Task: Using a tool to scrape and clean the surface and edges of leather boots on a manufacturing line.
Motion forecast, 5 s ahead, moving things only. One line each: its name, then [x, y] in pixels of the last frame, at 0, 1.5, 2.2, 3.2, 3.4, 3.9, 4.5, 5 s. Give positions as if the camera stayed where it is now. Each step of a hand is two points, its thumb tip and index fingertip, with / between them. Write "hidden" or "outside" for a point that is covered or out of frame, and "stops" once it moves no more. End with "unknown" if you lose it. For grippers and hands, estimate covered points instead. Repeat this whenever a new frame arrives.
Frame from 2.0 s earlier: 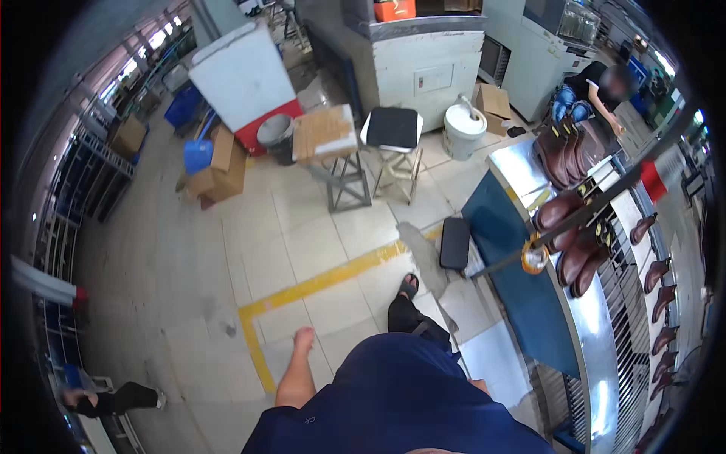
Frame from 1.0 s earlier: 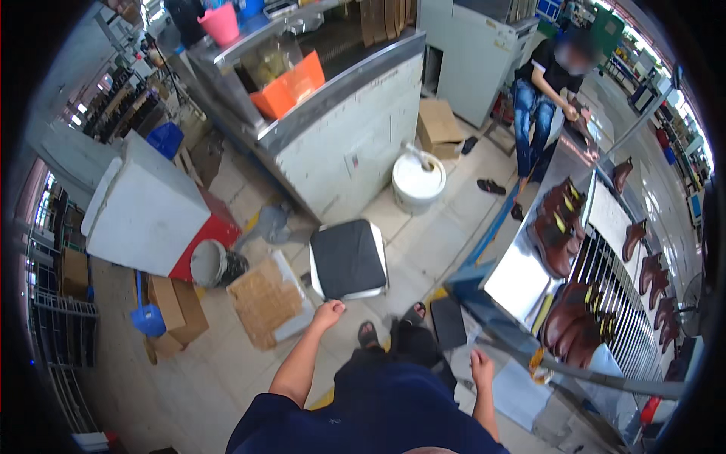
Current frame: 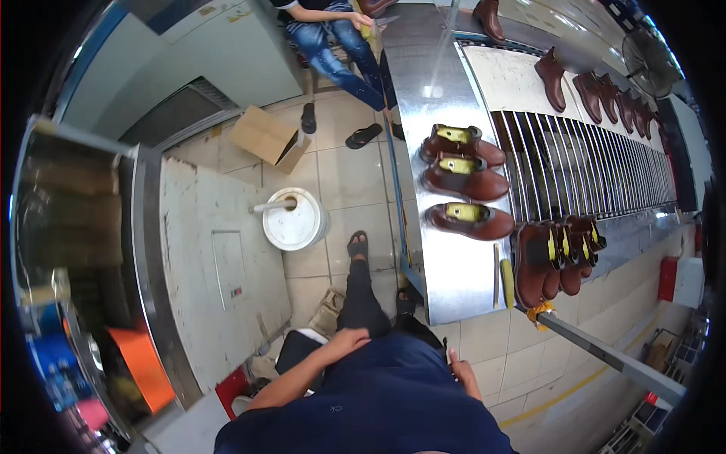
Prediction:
left hand: [371, 337]/[364, 336] [328, 291]/[336, 281] [327, 243]/[329, 248] [313, 248]/[315, 249] [313, 248]/[315, 248] [313, 240]/[315, 237] [401, 165]/[408, 156] [396, 206]/[405, 201]

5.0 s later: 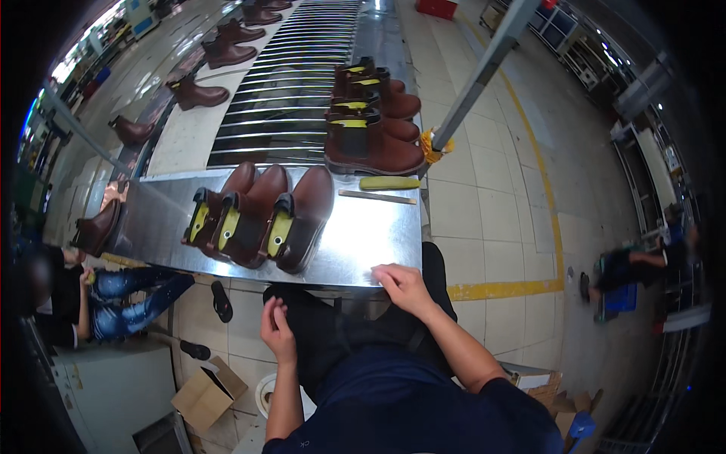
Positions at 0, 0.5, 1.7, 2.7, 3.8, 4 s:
yellow-green scraping tool: [389, 183] [392, 180] [360, 177] [374, 207] [364, 237] [342, 229]
brown leather boot: [299, 218] [299, 218] [299, 218] [321, 231] [295, 302] [301, 307]
left hand: [276, 310]/[273, 298] [257, 371]/[252, 362] [238, 345]/[228, 333] [323, 268]/[297, 213] [310, 325]/[278, 299] [311, 327]/[285, 304]
right hand: [374, 277]/[372, 270] [370, 196]/[366, 185] [368, 182]/[365, 172] [370, 213]/[372, 196] [352, 215]/[342, 219] [333, 204]/[324, 220]

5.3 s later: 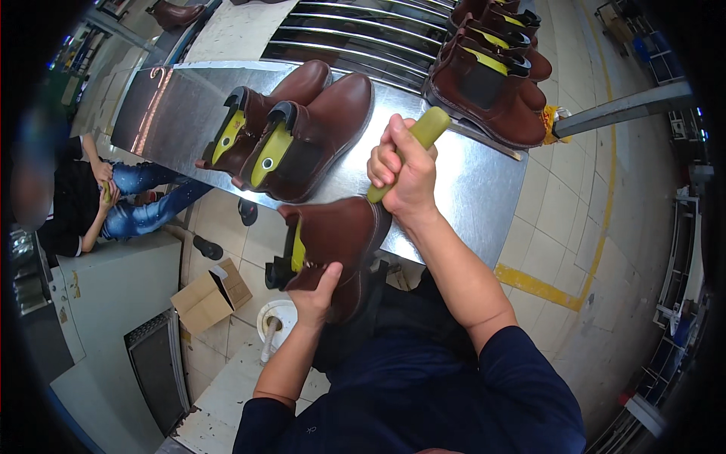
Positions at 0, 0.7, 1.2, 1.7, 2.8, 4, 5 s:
yellow-green scraping tool: [408, 153] [463, 198] [469, 280] [511, 256] [439, 225] [478, 198] [499, 187]
brown leather boot: [329, 252] [377, 236] [385, 242] [444, 247] [364, 262] [381, 248] [401, 253]
left hand: [339, 266]/[320, 242] [364, 215]/[353, 202] [380, 215]/[369, 204] [430, 290]/[462, 268] [340, 310]/[331, 284] [368, 301]/[352, 270] [407, 314]/[398, 294]
right hand: [401, 117]/[392, 141] [449, 177]/[437, 188] [466, 260]/[450, 267] [518, 238]/[494, 228] [430, 206]/[419, 183] [462, 182]/[452, 159] [497, 166]/[472, 171]

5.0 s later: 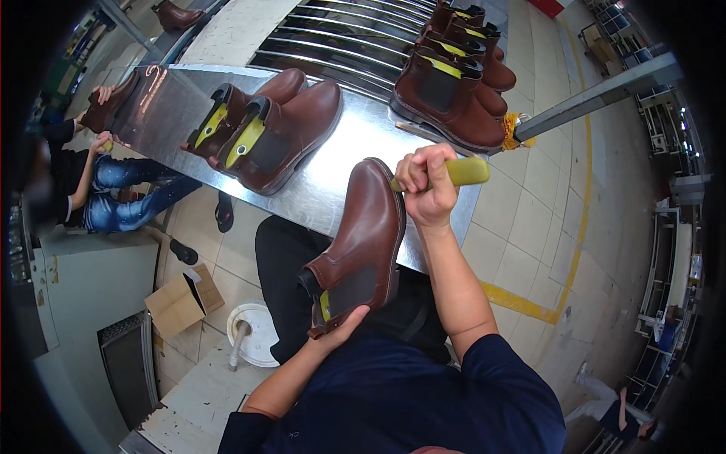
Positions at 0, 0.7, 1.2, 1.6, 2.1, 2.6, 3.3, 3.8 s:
yellow-green scraping tool: [446, 174] [415, 151] [449, 183] [440, 151] [435, 162] [432, 261] [430, 233] [417, 207]
brown leather boot: [361, 247] [341, 250] [353, 246] [356, 244] [361, 247] [353, 246] [310, 276] [298, 264]
left hand: [367, 308]/[359, 289] [345, 309]/[337, 287] [353, 303]/[344, 280] [355, 304]/[351, 284] [360, 308]/[355, 287] [349, 302]/[340, 277] [280, 307]/[269, 276] [273, 310]/[256, 283]
right hand: [443, 154]/[421, 162] [396, 145]/[388, 154] [455, 160]/[426, 180] [451, 126]/[420, 144] [439, 148]/[413, 166] [418, 256]/[400, 260] [434, 205]/[422, 213] [415, 181]/[407, 190]

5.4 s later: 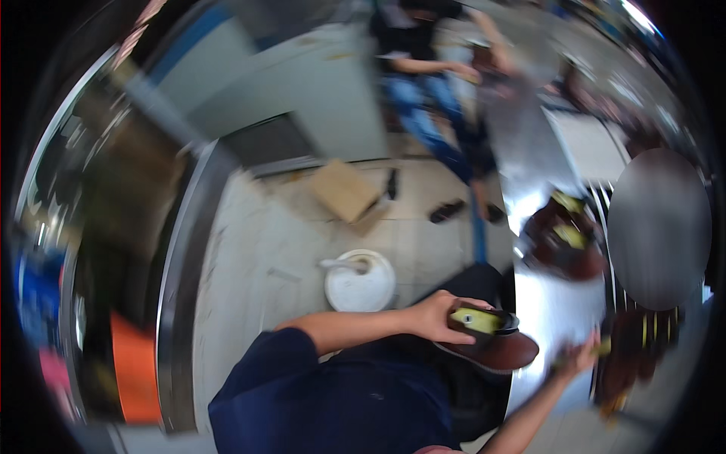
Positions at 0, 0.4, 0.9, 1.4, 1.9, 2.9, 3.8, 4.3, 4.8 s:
yellow-green scraping tool: [584, 352] [584, 346] [584, 353] [577, 348] [584, 346] [582, 341] [560, 386] [569, 385] [573, 374]
brown leather boot: [488, 337] [205, 199] [120, 215] hidden hidden hidden hidden hidden hidden
brown leather boot: [565, 250] [565, 250] [565, 250] [565, 250] [568, 260] [523, 340] [495, 341] [504, 333] [509, 318]
left hand: [467, 339]/[486, 305] [213, 212]/[193, 206] [128, 204]/[111, 229] [260, 149]/[243, 143] [554, 261]/[551, 243] [497, 356]/[535, 347] [481, 343]/[496, 336] [482, 342]/[512, 318] [500, 323]/[513, 296]
right hand: [590, 336]/[594, 329] [596, 330]/[593, 324] [593, 330]/[595, 323] [582, 328]/[583, 325] [585, 331]/[583, 330] [582, 327]/[582, 325] [572, 373]/[563, 368] [588, 375]/[574, 373] [587, 355]/[575, 355]

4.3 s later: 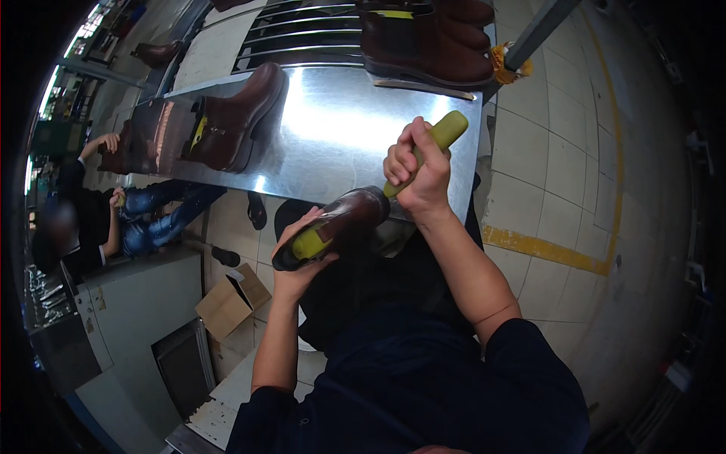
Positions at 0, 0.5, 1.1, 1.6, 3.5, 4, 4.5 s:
yellow-green scraping tool: [425, 152] [407, 148] [484, 145] [458, 152] [351, 85] [357, 62] [407, 116]
brown leather boot: [332, 229] [318, 218] [353, 175] [360, 173] [362, 189] [367, 188] [370, 184]
left hand: [339, 257]/[317, 217] [320, 232]/[297, 208] [327, 146]/[330, 142] [330, 144]/[339, 145] [367, 244]/[388, 222] [371, 239]/[389, 218] [382, 240]/[351, 195]
right hand: [421, 121]/[410, 143] [382, 125]/[379, 142] [473, 117]/[464, 131] [478, 139]/[451, 109] [322, 83]/[330, 90] [330, 57]/[331, 64] [380, 112]/[381, 107]

